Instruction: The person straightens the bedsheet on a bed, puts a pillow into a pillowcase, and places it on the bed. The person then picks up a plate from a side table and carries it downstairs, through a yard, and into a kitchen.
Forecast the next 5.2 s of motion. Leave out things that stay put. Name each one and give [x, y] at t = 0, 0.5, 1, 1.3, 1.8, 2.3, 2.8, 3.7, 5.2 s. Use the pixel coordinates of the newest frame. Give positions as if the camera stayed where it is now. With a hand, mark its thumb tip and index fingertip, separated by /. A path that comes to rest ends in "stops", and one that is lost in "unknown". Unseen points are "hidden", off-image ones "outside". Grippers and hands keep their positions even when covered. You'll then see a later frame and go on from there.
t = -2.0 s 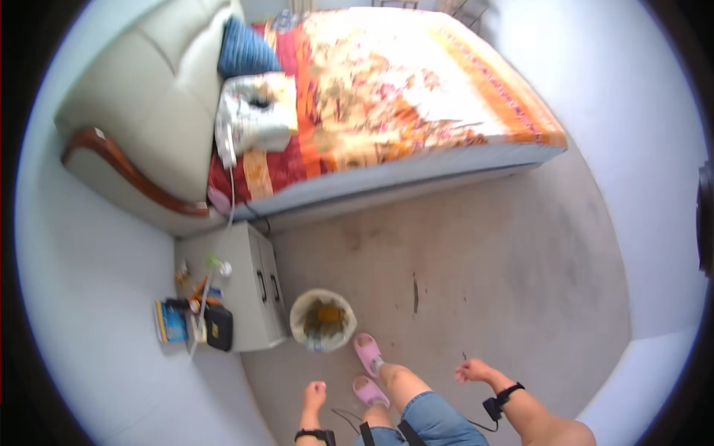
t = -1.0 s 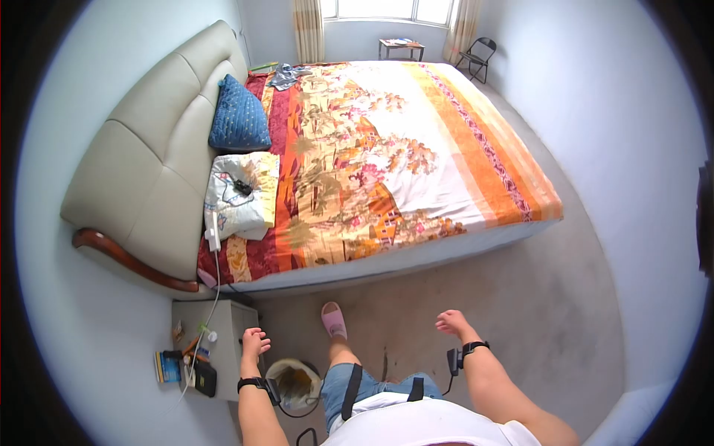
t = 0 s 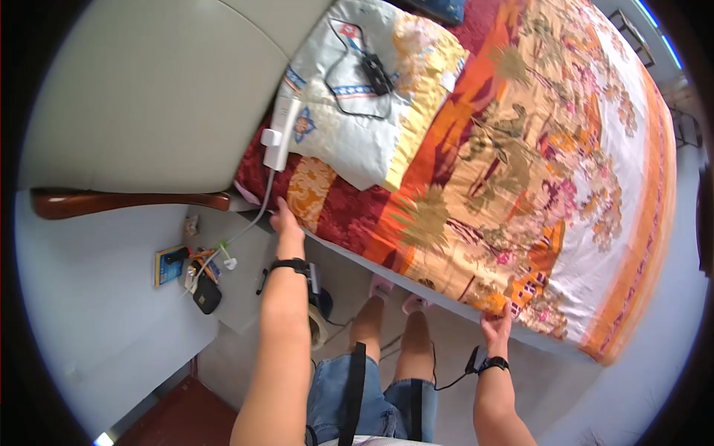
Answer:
orange floral bedsheet: [558, 134] [582, 140] [636, 157] [630, 191] [644, 263] [663, 261] [657, 228] [674, 310] [547, 80]
left hand: [280, 193]/[287, 201] [279, 180]/[284, 178] [291, 206]/[274, 199] [505, 307]/[509, 299] [539, 329]/[546, 322] [535, 330]/[534, 325] [586, 351]/[590, 344] [613, 364]/[616, 356] [646, 324]/[644, 327]
right hand: [510, 300]/[502, 299] [496, 307]/[494, 297] [507, 314]/[504, 311] [563, 333]/[556, 329] [590, 336]/[587, 333] [585, 340]/[579, 337] [616, 354]/[611, 347] [624, 360]/[620, 356] [670, 315]/[669, 314]

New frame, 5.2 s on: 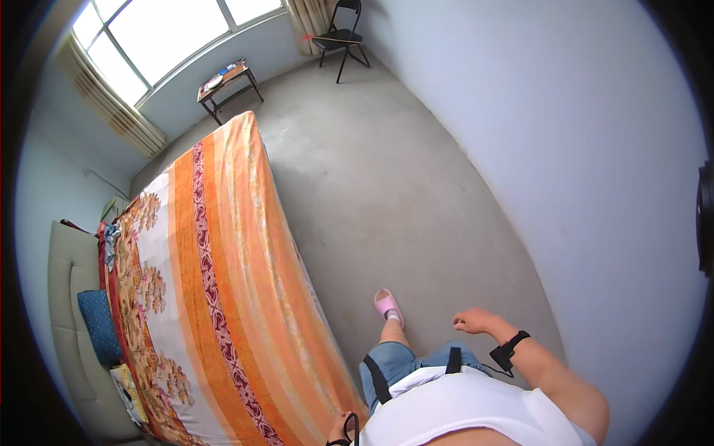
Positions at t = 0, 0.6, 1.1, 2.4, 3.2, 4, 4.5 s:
orange floral bedsheet: [165, 307] [165, 307] [165, 307] [146, 205] [136, 203] [151, 286] [151, 286]
left hand: [350, 407]/[352, 410] [300, 226]/[301, 231] [303, 243]/[307, 249] [259, 148]/[264, 148] [247, 128]/[249, 132] [191, 143]/[195, 145] [161, 160]/[165, 160]
right hand: [454, 324]/[454, 319] [454, 207]/[455, 209] [353, 98]/[355, 99] [245, 121]/[246, 123] [257, 78]/[260, 78] [213, 81]/[214, 82] [172, 107]/[173, 106]

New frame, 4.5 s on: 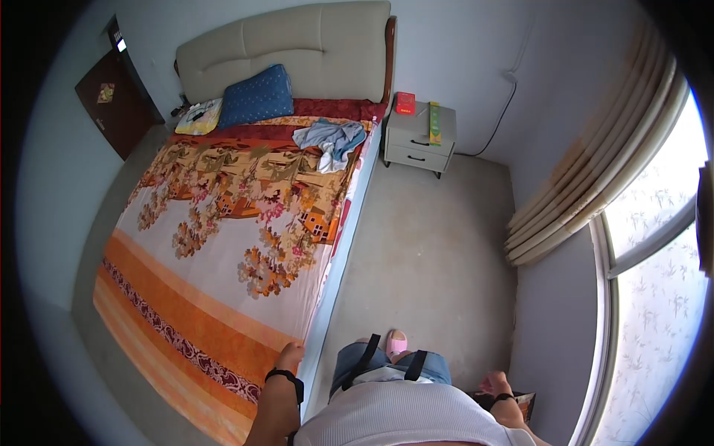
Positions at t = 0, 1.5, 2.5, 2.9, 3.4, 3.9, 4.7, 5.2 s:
orange floral bedsheet: [201, 234] [241, 170] [249, 178] [219, 182] stops
blue quilted pillow: [257, 98] [257, 98] [257, 98] [257, 98] [257, 98] [255, 101] [322, 141] [324, 109]
light blue and teal pillowcase: [331, 142] [331, 142] [331, 142] [337, 142] [338, 196] [357, 164] [317, 153] [307, 91]
left hand: [302, 345]/[304, 349] [355, 183]/[345, 182] [355, 168]/[355, 173] [336, 146]/[341, 153] [331, 193]/[336, 210] [354, 163]/[366, 176] [294, 140]/[292, 153] [310, 90]/[294, 90]
right hand: [486, 372]/[483, 376] [366, 106]/[360, 106] [361, 117]/[360, 118] [351, 130]/[346, 137] [301, 85]/[300, 86] [271, 93]/[272, 93] [316, 98]/[314, 99] [311, 69]/[304, 70]

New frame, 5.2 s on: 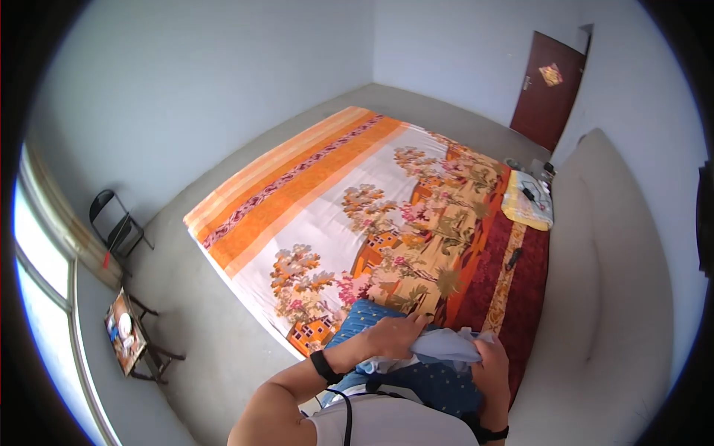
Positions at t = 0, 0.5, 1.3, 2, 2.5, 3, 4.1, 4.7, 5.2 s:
blue quilted pillow: [418, 374] [418, 374] [418, 374] [418, 374] [418, 374] [418, 374] [418, 374] [418, 374] [410, 341]
light blue and teal pillowcase: [441, 348] [463, 316] [415, 318] [416, 308] [422, 336] [405, 346] [399, 278] [340, 274] [340, 274]
left hand: [414, 351]/[423, 323] [385, 305]/[397, 286] [311, 286]/[313, 275] [318, 241]/[318, 239] [346, 284]/[341, 265] [358, 330]/[359, 324] [297, 229]/[300, 221] [311, 330]/[308, 331] [377, 356]/[366, 352]
right hand: [473, 356]/[474, 343] [518, 338]/[513, 321] [552, 324]/[555, 317] [572, 316]/[567, 326] [535, 343]/[545, 337] [455, 357]/[460, 352] [488, 285]/[491, 274] [400, 376]/[400, 368] [441, 357]/[446, 354]

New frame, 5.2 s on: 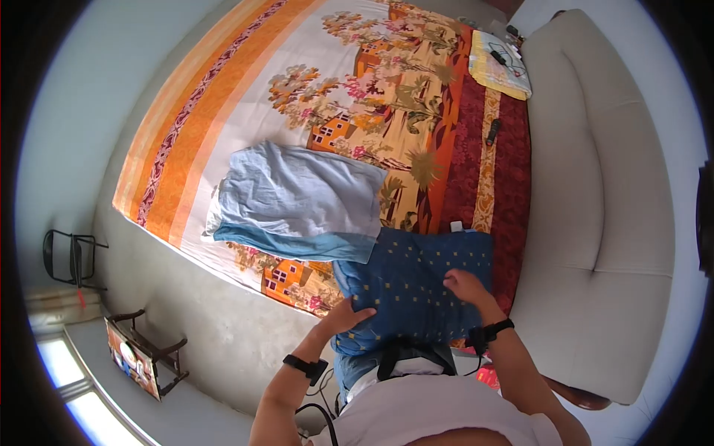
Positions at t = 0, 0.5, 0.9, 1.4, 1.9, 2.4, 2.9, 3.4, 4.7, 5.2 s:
blue quilted pillow: [413, 288] [426, 288] [420, 287] [429, 269] [442, 272] [465, 294] [485, 313] [457, 296] [413, 272] [399, 304]
light blue and teal pillowcase: [299, 204] [299, 204] [299, 204] [299, 204] [282, 190] [324, 226] [387, 247] [340, 217] [323, 221] [330, 213]
left hand: [375, 310]/[358, 298] [396, 313]/[382, 299] [360, 284]/[350, 286] [399, 273]/[388, 281] [293, 245]/[292, 241] [395, 274]/[400, 266] [382, 211]/[387, 205] [337, 193]/[330, 185] [342, 271]/[341, 269] [325, 258]/[322, 257]
right hand: [445, 281]/[448, 273] [466, 229]/[465, 220] [400, 321]/[402, 292] [404, 305]/[416, 276] [451, 293]/[461, 269] [474, 312]/[490, 282] [514, 317]/[505, 314] [461, 320]/[467, 303] [390, 286]/[395, 275] [389, 319]/[380, 308]

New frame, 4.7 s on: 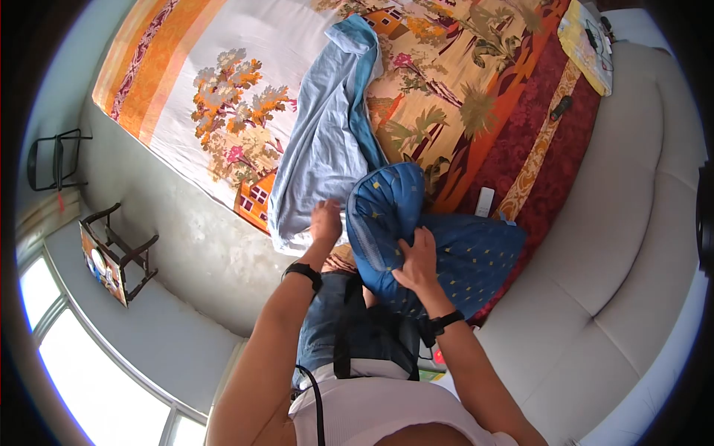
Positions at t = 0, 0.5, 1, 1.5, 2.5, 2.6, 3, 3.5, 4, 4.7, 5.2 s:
blue quilted pillow: [430, 251] [400, 292] [495, 282] [454, 397] [451, 383] [446, 390] [500, 424] [467, 421] [519, 373] [458, 316] [454, 328]
light blue and teal pillowcase: [329, 139] [343, 141] [474, 318] [618, 326] [630, 379] [621, 404] [611, 444] outside [593, 442] [541, 280] [566, 343]
left hand: [337, 206]/[337, 203] [319, 194]/[316, 191] [466, 330]/[483, 320] [619, 333]/[649, 323] outside outside outside [520, 417]/[569, 419] [485, 432]/[523, 437] [437, 289]/[460, 280] [512, 385]/[539, 381]
right hand: [394, 254]/[404, 241] [381, 303]/[375, 285] [429, 234]/[437, 216] [538, 337]/[579, 304] [561, 337]/[578, 320] [562, 340]/[580, 322] [602, 393]/[627, 375] [532, 402]/[569, 387] [496, 347]/[522, 331] [496, 293]/[507, 283] [487, 314]/[501, 301]

